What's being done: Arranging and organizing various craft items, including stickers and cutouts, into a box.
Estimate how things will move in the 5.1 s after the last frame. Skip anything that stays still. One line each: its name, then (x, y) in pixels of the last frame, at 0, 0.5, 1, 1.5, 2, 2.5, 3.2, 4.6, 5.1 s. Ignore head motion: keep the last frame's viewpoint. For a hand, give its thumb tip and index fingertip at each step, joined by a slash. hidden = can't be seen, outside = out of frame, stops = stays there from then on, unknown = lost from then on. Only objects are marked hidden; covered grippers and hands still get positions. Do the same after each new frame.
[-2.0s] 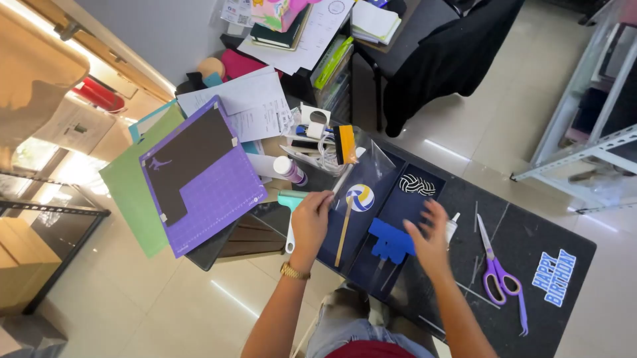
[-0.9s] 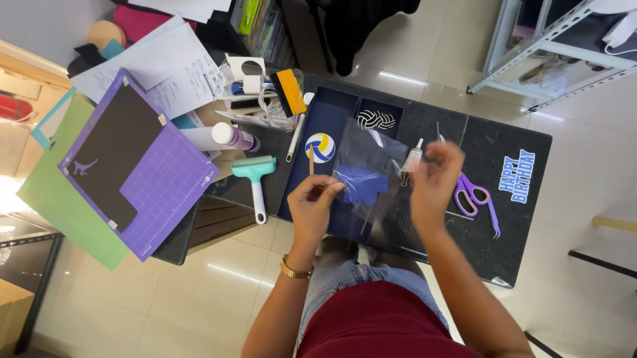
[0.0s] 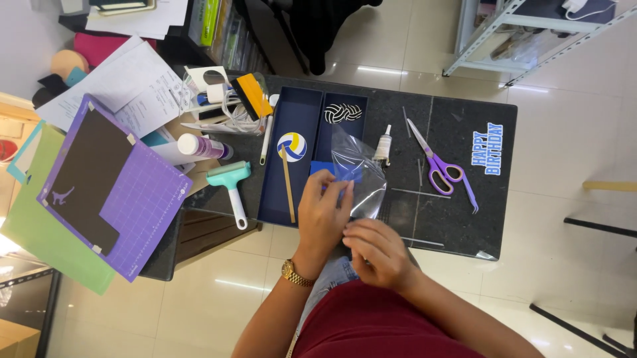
clear plastic bag: (358, 174) (366, 172) (388, 163) (371, 186) (381, 191) (432, 207) (415, 196) (431, 197) (447, 207)
blue Happy Birthday cutout: (487, 149) (487, 149) (487, 149) (487, 149) (487, 149) (487, 149) (487, 149) (510, 218) (471, 228)
left hand: (350, 181)/(345, 184) (379, 196)/(374, 200) (346, 199)/(332, 157) (358, 189)/(345, 157) (359, 188)/(359, 148) (389, 182)/(397, 165) (389, 180)/(379, 160) (411, 208)/(379, 156) (441, 238)/(387, 167)
right hand: (347, 246)/(339, 241) (382, 212)/(373, 184) (390, 211)/(378, 185) (367, 206)/(354, 186) (359, 218)/(350, 178) (412, 212)/(394, 194) (532, 173)/(538, 159) (539, 219)/(543, 204) (508, 239)/(507, 234)

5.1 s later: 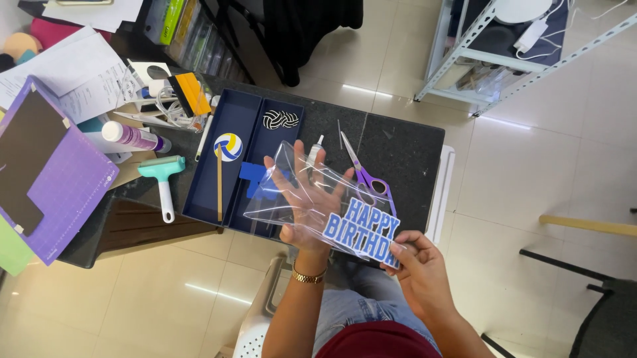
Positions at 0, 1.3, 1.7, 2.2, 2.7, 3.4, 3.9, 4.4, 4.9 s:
clear plastic bag: (309, 201) (341, 192) (381, 181) (379, 189) (274, 207) (103, 209) (111, 188) (121, 171) (151, 173)
blue Happy Birthday cutout: (364, 232) (345, 203) (379, 183) (372, 190) (265, 205) (99, 209) (102, 193) (109, 174) (136, 177)
blue, yellow and white volleyball cutout: (228, 147) (228, 147) (228, 147) (228, 147) (228, 147) (227, 148) (219, 127) (219, 191) (211, 189)
left hand: (284, 227)/(266, 159) (274, 205)/(317, 141) (380, 192)/(319, 159) (392, 204)/(335, 162) (252, 203)/(265, 175) (44, 222)/(80, 181) (76, 192)/(92, 166) (77, 170)/(93, 147) (108, 173)/(122, 147)
right hand: (393, 245)/(395, 241) (367, 252)/(369, 228) (414, 211)/(399, 203) (407, 232)/(396, 215) (290, 249)/(276, 230) (233, 156)/(234, 131) (228, 126)/(225, 114) (235, 183)/(238, 179) (228, 191)/(232, 187)

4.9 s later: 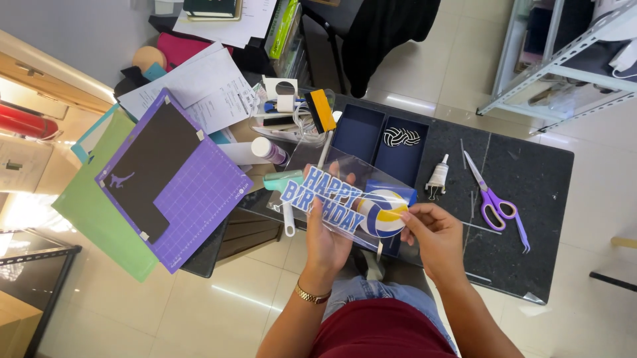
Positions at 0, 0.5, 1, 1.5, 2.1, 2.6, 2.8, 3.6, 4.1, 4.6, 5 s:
clear plastic bag: (343, 197) (333, 191) (339, 187) (339, 189) (365, 193) (359, 202) (331, 209) (318, 207) (341, 181) (349, 189) (355, 188)
blue Happy Birthday cutout: (324, 200) (314, 198) (321, 195) (322, 197) (342, 196) (339, 200) (310, 208) (297, 203) (314, 179) (321, 186) (336, 187)
blue, yellow and white volleyball cutout: (383, 213) (432, 210) (413, 219) (415, 217) (384, 220) (352, 216) (323, 216) (309, 210) (328, 188) (337, 195) (348, 199)
larger black volleyball cutout: (394, 136) (394, 136) (394, 136) (394, 136) (394, 136) (394, 136) (394, 136) (396, 145) (391, 201) (382, 209) (376, 203)
left hand: (312, 197)/(306, 169) (303, 193)/(298, 166) (311, 192)/(308, 165) (309, 192)/(320, 166) (339, 204)/(346, 188) (346, 209)/(348, 203) (312, 210)/(315, 202) (299, 208)/(300, 199) (317, 184)/(316, 178) (327, 192)/(324, 184) (342, 199)/(341, 190)
right hand: (403, 216)/(406, 212) (456, 210)/(459, 210) (435, 219)/(437, 212) (437, 217)/(439, 213) (408, 228)/(409, 218) (371, 237)/(363, 223) (410, 185)/(406, 184) (395, 149)/(399, 143) (390, 208)/(392, 186) (384, 211)/(384, 191) (386, 206)/(390, 190)

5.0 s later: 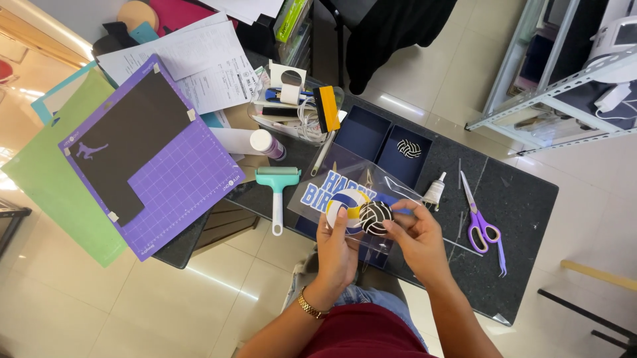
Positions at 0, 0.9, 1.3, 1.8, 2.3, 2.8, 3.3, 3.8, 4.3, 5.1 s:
clear plastic bag: (356, 199) (313, 208) (311, 202) (311, 202) (316, 204) (324, 197) (332, 190) (353, 191) (375, 201) (426, 193)
blue Happy Birthday cutout: (336, 195) (293, 205) (292, 199) (293, 199) (296, 202) (302, 192) (312, 189) (330, 189) (356, 195) (413, 192)
blue, yellow and white volleyball cutout: (348, 211) (304, 215) (302, 208) (303, 209) (306, 211) (312, 203) (322, 199) (341, 200) (366, 208) (414, 199)
larger black volleyball cutout: (375, 218) (315, 221) (314, 215) (314, 215) (318, 218) (325, 211) (334, 205) (354, 207) (376, 214) (387, 202)
small black volleyball cutouts: (409, 148) (409, 148) (405, 153) (405, 153) (403, 148) (407, 155) (420, 151) (390, 209) (386, 223) (377, 196)
left hand: (342, 210)/(340, 198) (298, 217)/(304, 201) (297, 210)/(300, 196) (298, 211)/(301, 199) (301, 212)/(304, 205) (309, 207)/(312, 198) (328, 204)/(321, 192) (350, 206)/(342, 195) (373, 217)/(369, 201) (374, 202)/(374, 183)
right hand: (386, 223)/(392, 206) (409, 161)/(420, 144) (411, 158)/(417, 155) (405, 162)/(413, 156) (408, 154)/(407, 139) (407, 159)/(410, 150) (412, 155)/(416, 150) (397, 212)/(395, 197) (394, 226)/(393, 208) (445, 222)/(447, 223)

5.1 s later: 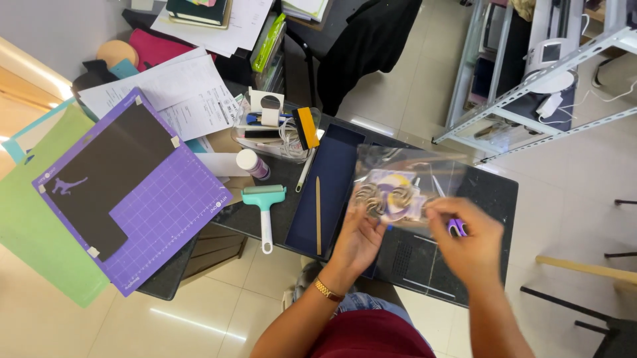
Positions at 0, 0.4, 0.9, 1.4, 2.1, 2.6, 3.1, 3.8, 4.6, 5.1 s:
clear plastic bag: (408, 189) (467, 205) (535, 213) (581, 229) (610, 243) (608, 245) (598, 248) (599, 252) (515, 221) (495, 211)
blue Happy Birthday cutout: (396, 189) (457, 205) (530, 224) (577, 238) (603, 251) (602, 249) (588, 250) (590, 251) (511, 221) (494, 210)
blue, yellow and white volleyball cutout: (398, 196) (447, 211) (502, 227) (556, 244) (583, 260) (584, 256) (574, 259) (576, 261) hidden hidden
larger black volleyball cutout: (374, 202) (427, 216) (487, 232) (546, 248) (571, 266) (575, 264) (568, 269) (569, 272) hidden hidden
small black volleyball cutouts: (364, 196) (422, 216) (488, 238) (556, 262) (578, 280) (586, 278) (578, 282) (582, 288) hidden hidden
left hand: (362, 204)/(359, 187) (460, 218)/(446, 158) (529, 211)/(525, 200) (552, 223)/(546, 219) (568, 230)/(564, 220) (591, 250)/(586, 237) (586, 258)/(579, 243) (583, 260)/(576, 250) (489, 211)/(491, 202) (485, 218)/(494, 201)
right hand: (428, 210)/(430, 210) (494, 236)/(489, 237) (529, 245)/(546, 215) (556, 241)/(562, 234) (586, 259)/(593, 251) (581, 259)/(585, 242) (578, 255)/(578, 243) (581, 255)/(579, 246) (517, 223)/(507, 219) (505, 225)/(497, 221)

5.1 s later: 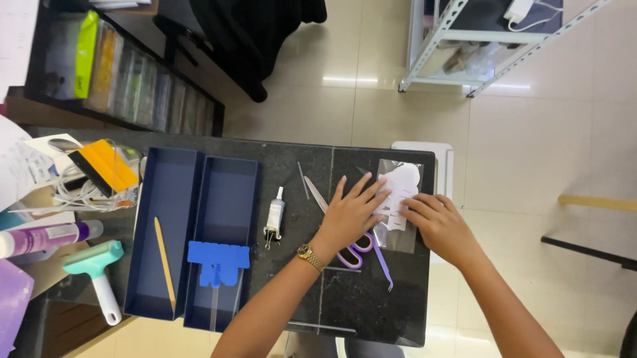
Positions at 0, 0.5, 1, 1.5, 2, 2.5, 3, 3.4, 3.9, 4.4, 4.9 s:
clear plastic bag: (397, 203) (398, 198) (398, 194) (399, 193) (399, 187) (399, 182) (397, 187) (394, 185) (391, 190) (392, 189) (394, 177)
blue Happy Birthday cutout: (396, 202) (397, 197) (398, 191) (396, 188) (395, 187) (396, 184) (394, 184) (392, 184) (390, 186) (392, 185) (395, 176)
left hand: (383, 217)/(390, 191) (385, 214)/(389, 180) (387, 217)/(387, 175) (387, 223)/(383, 168) (392, 228)/(383, 158) (397, 214)/(388, 161) (382, 208)/(378, 168) (389, 218)/(377, 168) (374, 218)/(374, 172) (369, 237)/(377, 171) (383, 203)/(385, 172)
right hand: (417, 218)/(405, 215) (410, 218)/(404, 208) (388, 209)/(383, 195) (390, 217)/(386, 200) (393, 216)/(384, 203) (401, 216)/(393, 196) (398, 222)/(386, 201) (394, 222)/(384, 203) (383, 218)/(376, 207) (382, 222)/(377, 205) (387, 219)/(384, 199)

